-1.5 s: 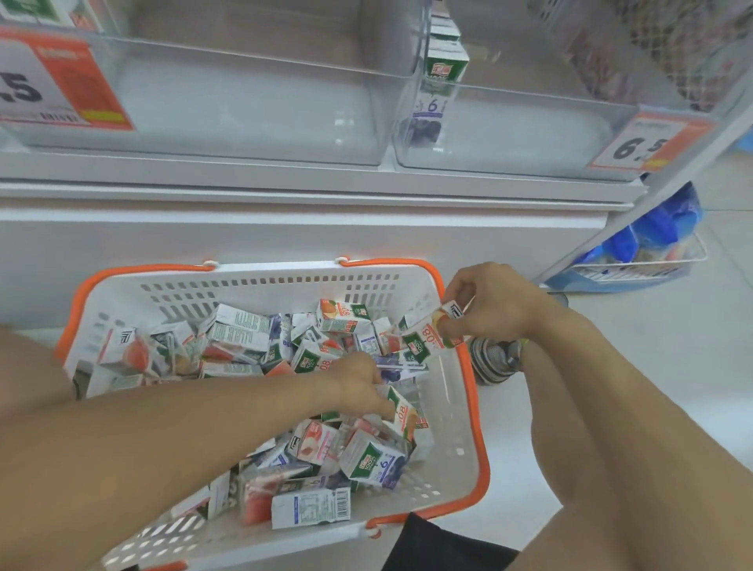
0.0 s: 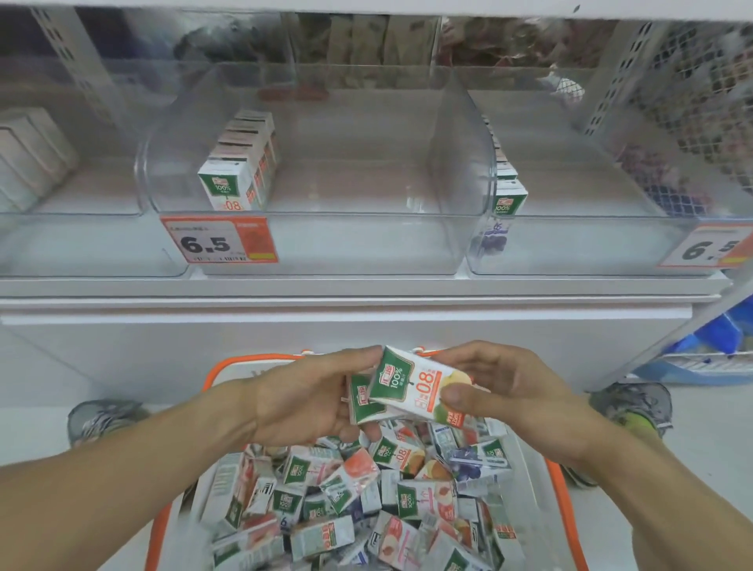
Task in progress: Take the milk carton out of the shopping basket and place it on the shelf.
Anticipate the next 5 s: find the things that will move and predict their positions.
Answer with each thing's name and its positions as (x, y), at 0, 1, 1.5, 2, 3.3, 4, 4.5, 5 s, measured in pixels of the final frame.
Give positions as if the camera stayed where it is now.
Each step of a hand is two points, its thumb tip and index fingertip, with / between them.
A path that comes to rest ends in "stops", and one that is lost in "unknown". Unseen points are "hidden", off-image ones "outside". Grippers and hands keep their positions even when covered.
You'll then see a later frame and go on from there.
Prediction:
orange juice carton: (418, 386) (415, 377) (368, 389) (283, 372) (193, 183) (214, 188) (227, 207) (208, 205)
orange juice carton: (368, 400) (374, 366) (339, 350) (302, 330) (187, 162) (209, 179) (239, 184) (213, 184)
left hand: (391, 359)/(414, 383) (412, 390)/(384, 382) (360, 410)/(364, 334) (254, 336)/(269, 298) (168, 214)/(130, 149) (171, 215)/(131, 155) stops
right hand: (445, 401)/(432, 373) (416, 406)/(392, 369) (368, 425)/(369, 303) (287, 381)/(294, 328) (186, 195)/(195, 158) (199, 205)/(231, 183) (229, 195)/(254, 181) (204, 194)/(227, 201)

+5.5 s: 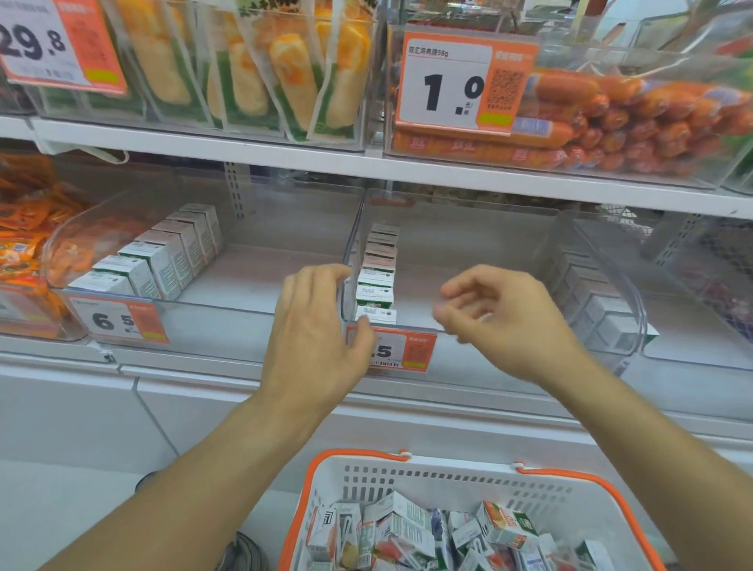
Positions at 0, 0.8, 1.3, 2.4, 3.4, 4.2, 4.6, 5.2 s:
pink peach juice carton: hidden outside outside (530, 552) (209, 238) (227, 236) stops
orange juice carton: hidden outside outside (441, 491) (127, 361) (138, 334) (228, 328) (478, 262)
left hand: (365, 314)/(349, 273) outside outside (475, 546)/(449, 499) (158, 356)/(125, 334) (126, 313)/(176, 323) (216, 283)/(273, 312) (378, 304)/(358, 265)
right hand: (434, 311)/(444, 300) outside outside outside (193, 249)/(214, 217) (213, 230)/(220, 215) (265, 320)/(271, 287) (491, 269)/(502, 248)

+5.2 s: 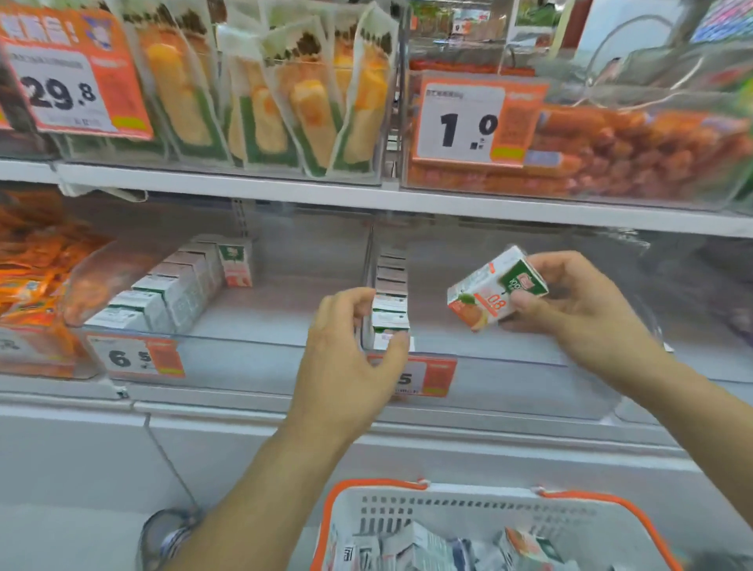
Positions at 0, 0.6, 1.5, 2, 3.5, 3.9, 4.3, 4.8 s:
orange juice carton: (497, 288) (419, 274) stops
purple grape juice carton: outside outside outside outside (715, 342) (640, 375) (647, 378) (647, 378)
pink peach juice carton: outside outside outside outside (637, 450) (616, 441) (628, 455) (555, 481)
left hand: (401, 335)/(379, 296) (418, 366)/(367, 281) outside outside (714, 500)/(653, 470) (678, 480)/(635, 467) (691, 496)/(634, 464) (591, 459)/(576, 476)
right hand: (510, 295)/(519, 273) (422, 273)/(424, 252) outside outside outside (681, 367)/(661, 364) (683, 424)/(667, 390) (595, 497)/(577, 426)

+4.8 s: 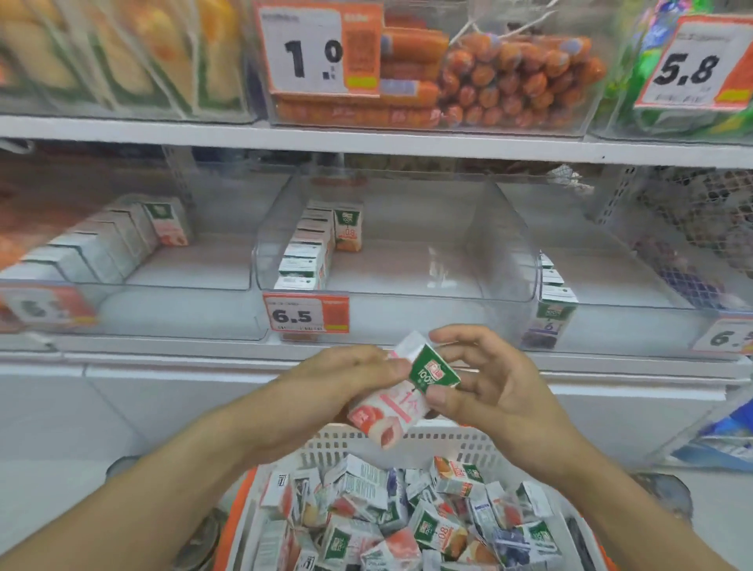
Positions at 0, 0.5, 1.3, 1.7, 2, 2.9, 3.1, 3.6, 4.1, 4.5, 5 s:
pink peach juice carton: (402, 389) (117, 232) (159, 231) stops
pink peach juice carton: (391, 558) (391, 558) (391, 558) (391, 558) (391, 558) (395, 557) (399, 510) (439, 562) outside outside outside
left hand: (419, 363)/(421, 383) (68, 298)/(66, 266) (93, 296)/(85, 278) (225, 387)/(232, 382) outside/(316, 565) outside outside/(303, 564) outside outside outside outside
right hand: (426, 397)/(432, 342) (142, 242)/(150, 213) (159, 220)/(161, 196) (283, 395)/(277, 388) (392, 566)/(387, 564) outside/(396, 529) (386, 540)/(407, 516) outside/(433, 554) outside outside/(398, 564) outside

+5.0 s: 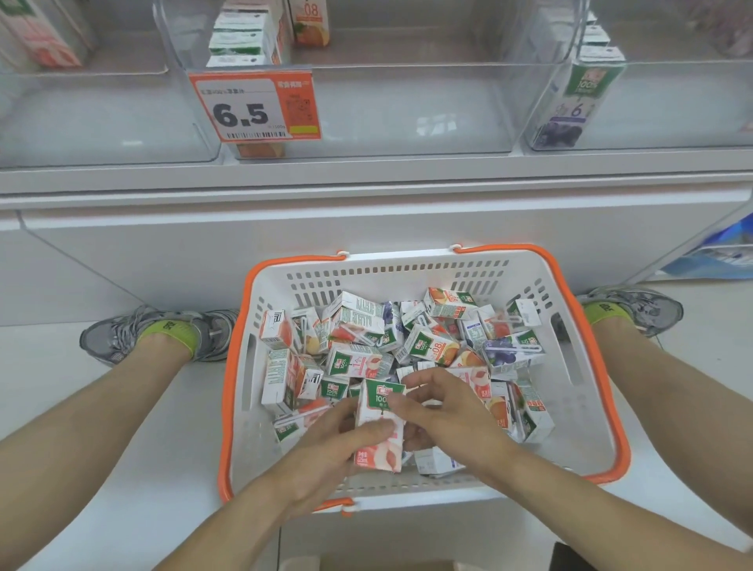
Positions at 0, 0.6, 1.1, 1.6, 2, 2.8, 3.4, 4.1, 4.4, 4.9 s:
pink peach juice carton: (362, 421) (341, 385) outside outside (35, 25) hidden hidden hidden hidden hidden
pink peach juice carton: (381, 425) (338, 433) (28, 162) (17, 34) (6, 47) stops
purple grape juice carton: (373, 395) (373, 395) (373, 395) (373, 395) (373, 395) (373, 395) (373, 395) (334, 373) (354, 384) (355, 387)
purple grape juice carton: (398, 443) (398, 443) (398, 443) (398, 443) (398, 443) (398, 443) (396, 445) (404, 386) (397, 360) (379, 397)
left hand: (393, 434)/(391, 402) (355, 451)/(360, 366) (73, 182)/(31, 118) (34, 50)/outside (2, 57)/outside (366, 418)/(359, 384) (341, 440)/(366, 415) (334, 361)/(342, 362) (348, 359)/(365, 362) (392, 406)/(381, 375)
right hand: (386, 398)/(401, 384) (338, 462)/(320, 341) (180, 160)/outside (234, 122)/(219, 4) (224, 112)/outside (406, 370)/(404, 366) (408, 448)/(387, 413) (399, 385)/(412, 373) (396, 339)/(396, 360) (381, 386)/(389, 396)

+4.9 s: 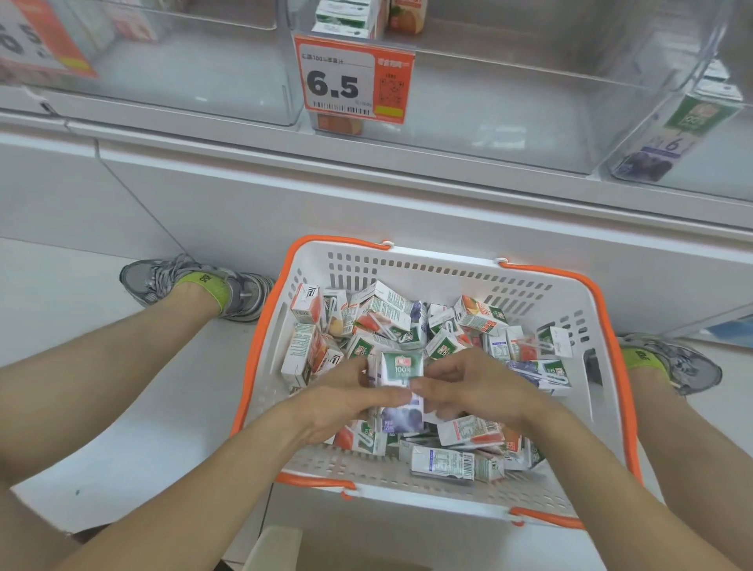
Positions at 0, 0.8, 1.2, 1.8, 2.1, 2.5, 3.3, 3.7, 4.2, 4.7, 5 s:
purple grape juice carton: (376, 377) (458, 336) (630, 221) outside (689, 5) outside outside hidden hidden hidden hidden
purple grape juice carton: (401, 392) (473, 359) (668, 268) outside (688, 29) (685, 23) outside hidden hidden hidden hidden
pink peach juice carton: hidden hidden hidden hidden hidden hidden hidden (385, 326) (389, 320) (380, 314) (370, 316)
orange juice carton: (453, 353) (453, 353) (453, 353) (453, 353) (453, 353) (453, 353) (453, 353) (453, 353) (444, 348) (438, 327) (457, 322)
left hand: (415, 404)/(404, 371) (478, 388)/(440, 364) (726, 202)/(653, 175) (710, 129)/outside (715, 128)/outside (726, 126)/outside (536, 264)/(545, 256) (377, 346)/(381, 306) (382, 335)/(376, 297) (384, 325)/(370, 309) (359, 317)/(375, 314)
right hand: (408, 381)/(412, 393) (468, 383)/(447, 313) (688, 286)/(677, 228) outside (670, 56)/outside (670, 46)/outside (539, 330)/(536, 335) (473, 363)/(467, 341) (465, 377)/(447, 323) (445, 362)/(433, 331) (452, 334)/(463, 313)

